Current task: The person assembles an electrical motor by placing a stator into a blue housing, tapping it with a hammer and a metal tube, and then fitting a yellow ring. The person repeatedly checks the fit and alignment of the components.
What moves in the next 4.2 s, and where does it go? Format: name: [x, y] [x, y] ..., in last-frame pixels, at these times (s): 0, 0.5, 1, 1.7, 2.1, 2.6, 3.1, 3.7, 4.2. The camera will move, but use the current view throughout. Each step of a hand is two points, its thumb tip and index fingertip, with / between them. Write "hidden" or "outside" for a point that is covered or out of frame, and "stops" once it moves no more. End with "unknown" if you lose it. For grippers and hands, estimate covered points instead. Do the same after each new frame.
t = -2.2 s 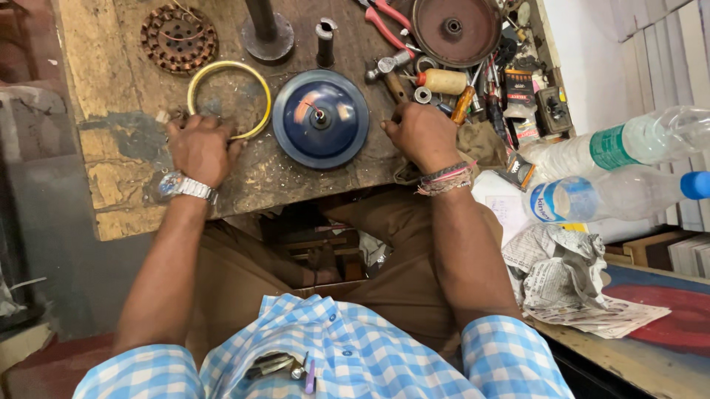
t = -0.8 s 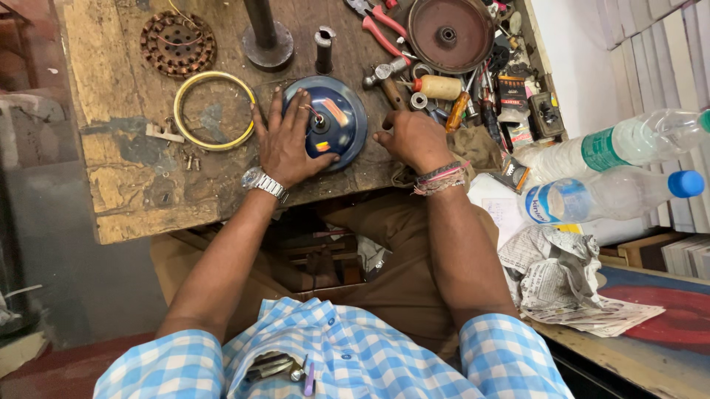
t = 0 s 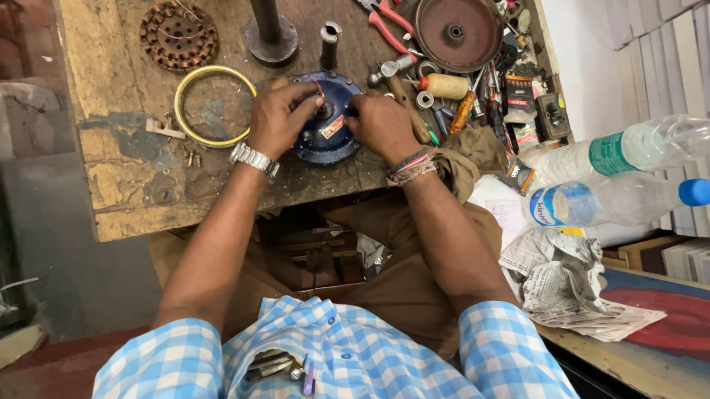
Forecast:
slotted metal tube: [330, 45] [330, 45] [330, 45] [330, 45] [329, 43] [316, 44] [378, 55] [338, 78] [324, 94]
left hand: [318, 105]/[313, 91] [331, 90]/[330, 74] [327, 110]/[326, 98] [309, 95]/[303, 87] [316, 102]/[311, 104] [326, 105]/[321, 102] [328, 122]/[324, 107] [324, 111]/[326, 103] [304, 114]/[297, 81]
right hand: [346, 120]/[353, 108] [323, 111]/[323, 92] [333, 79]/[335, 72] [341, 76]/[350, 52] [321, 67]/[335, 40] [303, 57]/[309, 39] [380, 64]/[387, 36] [330, 86]/[337, 70] [318, 103]/[331, 89]

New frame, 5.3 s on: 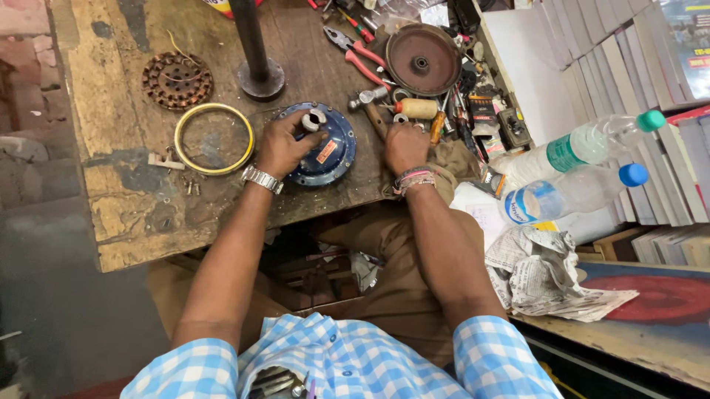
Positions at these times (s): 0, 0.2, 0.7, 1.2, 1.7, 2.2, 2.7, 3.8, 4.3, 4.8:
wooden-handled hammer: [377, 120] [373, 116] [380, 84] [452, 77] [388, 76] [376, 84] [359, 125] hidden [358, 73] [349, 127]
right hand: [392, 137]/[398, 133] [371, 137]/[384, 117] [382, 124]/[390, 94] [452, 102]/[467, 54] [418, 130]/[425, 105] [400, 126]/[402, 110] [367, 159]/[370, 132] outside [364, 102]/[370, 72] [372, 148]/[376, 98]

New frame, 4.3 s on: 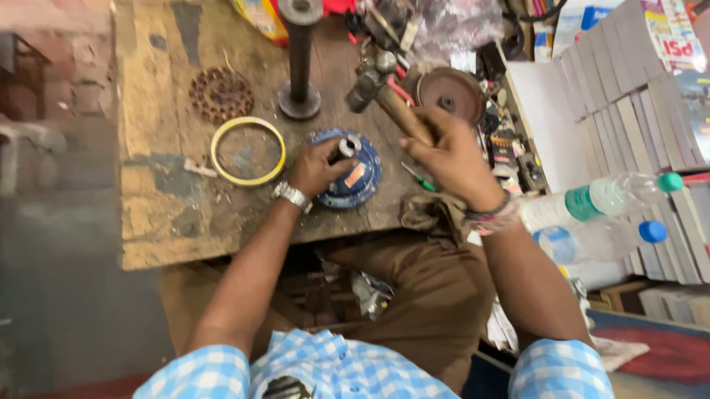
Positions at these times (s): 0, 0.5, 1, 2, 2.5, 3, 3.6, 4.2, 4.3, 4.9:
slotted metal tube: [345, 150] [343, 148] [339, 153] [347, 150] [343, 150] [349, 136] [353, 105] [361, 111] stops
wooden-handled hammer: [397, 109] [388, 166] [390, 168] [416, 143] [433, 180] [460, 189] stops
left hand: [355, 162]/[350, 142] [354, 161]/[347, 142] [351, 165]/[347, 146] [354, 160]/[348, 139] [350, 163]/[344, 143] [355, 147]/[351, 127] [358, 111]/[355, 91] [344, 178]/[309, 130] [343, 166]/[308, 126] [299, 145]/[328, 144]
right hand: [397, 135]/[405, 108] [398, 177]/[408, 132] [393, 181]/[398, 157] [400, 181]/[411, 144] [433, 198]/[431, 172] [413, 163]/[412, 148] [398, 144]/[398, 133] [398, 139]/[397, 132] [397, 139]/[396, 132] [353, 176]/[369, 121]

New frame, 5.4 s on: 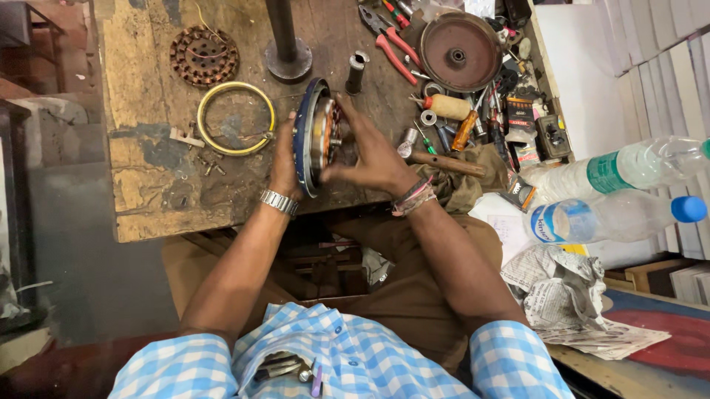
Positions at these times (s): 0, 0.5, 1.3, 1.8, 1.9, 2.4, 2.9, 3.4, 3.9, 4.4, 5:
blue motor housing with stator: [316, 136] [253, 153] [262, 155] [294, 137] [293, 136] [300, 132] [310, 141] [316, 143] [314, 142] [311, 144] [322, 151]
yellow ring: [236, 119] [236, 119] [348, 132] [367, 104] [383, 100] [405, 105] [340, 140] [332, 144] [331, 143] [323, 145] [326, 156]
left hand: [289, 115]/[321, 122] [218, 140]/[265, 132] [235, 146]/[270, 138] [267, 123]/[301, 120] [266, 121]/[303, 117] [268, 116]/[303, 116] [279, 116]/[302, 121] [283, 116]/[316, 125] [281, 117]/[314, 123] [277, 121]/[308, 126] [317, 167]/[344, 141]
right hand: [329, 167]/[340, 103] [319, 158]/[314, 140] [355, 139]/[357, 136] [385, 114]/[384, 99] [407, 113]/[406, 86] [444, 100]/[407, 67] [348, 117]/[341, 96] [340, 122]/[336, 96] [336, 133]/[334, 92] [323, 140]/[337, 96] [366, 102]/[351, 120]

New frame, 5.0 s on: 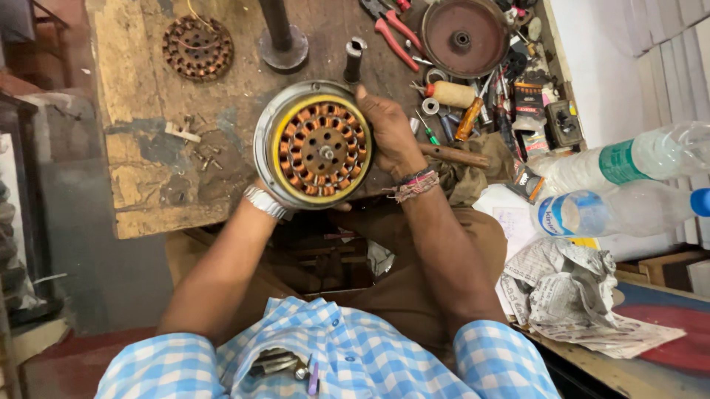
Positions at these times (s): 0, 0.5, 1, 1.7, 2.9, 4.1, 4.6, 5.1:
blue motor housing with stator: [316, 145] [327, 118] [330, 120] [319, 125] [329, 116] stops
yellow ring: [322, 150] [330, 120] [332, 123] [320, 125] [328, 108] [329, 110] [326, 120] [330, 125]
left hand: [315, 161]/[343, 133] [280, 116]/[293, 104] [281, 115]/[295, 107] [261, 112]/[283, 104] [259, 102]/[290, 97] [269, 107]/[293, 99] [304, 139]/[300, 108] [314, 153]/[305, 112]
right hand: [366, 91]/[351, 110] [384, 89]/[368, 92] [381, 95]/[371, 98] [381, 97]/[360, 102] [341, 154]/[332, 137] [412, 82]/[368, 86] [355, 136]/[363, 89] [360, 131]/[365, 91]

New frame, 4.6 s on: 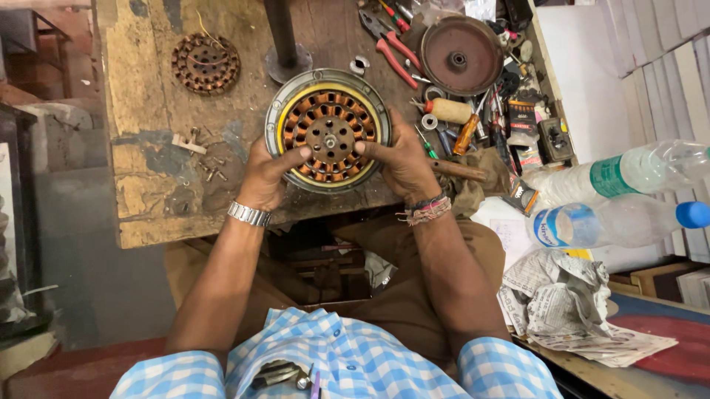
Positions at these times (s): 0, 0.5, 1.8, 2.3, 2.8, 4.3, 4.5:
blue motor housing with stator: [328, 131] [331, 133] [302, 188] [276, 229] [313, 153] [316, 141] [313, 141]
slotted metal tube: [359, 67] [359, 67] [359, 67] [359, 67] [359, 67] [381, 92] [377, 105]
yellow ring: [328, 134] [332, 138] [296, 183] [274, 229] hidden hidden hidden
left hand: [307, 152]/[303, 122] [316, 165]/[308, 126] [262, 163]/[301, 158] [212, 155]/[279, 156] [287, 140]/[286, 135] [295, 131]/[274, 119] [285, 123]/[271, 113]
right hand: [357, 149]/[364, 105] [361, 144]/[366, 106] [333, 207]/[339, 130] [305, 250]/[307, 204] [332, 143]/[332, 141] [384, 90]/[391, 79] [380, 102]/[386, 90]

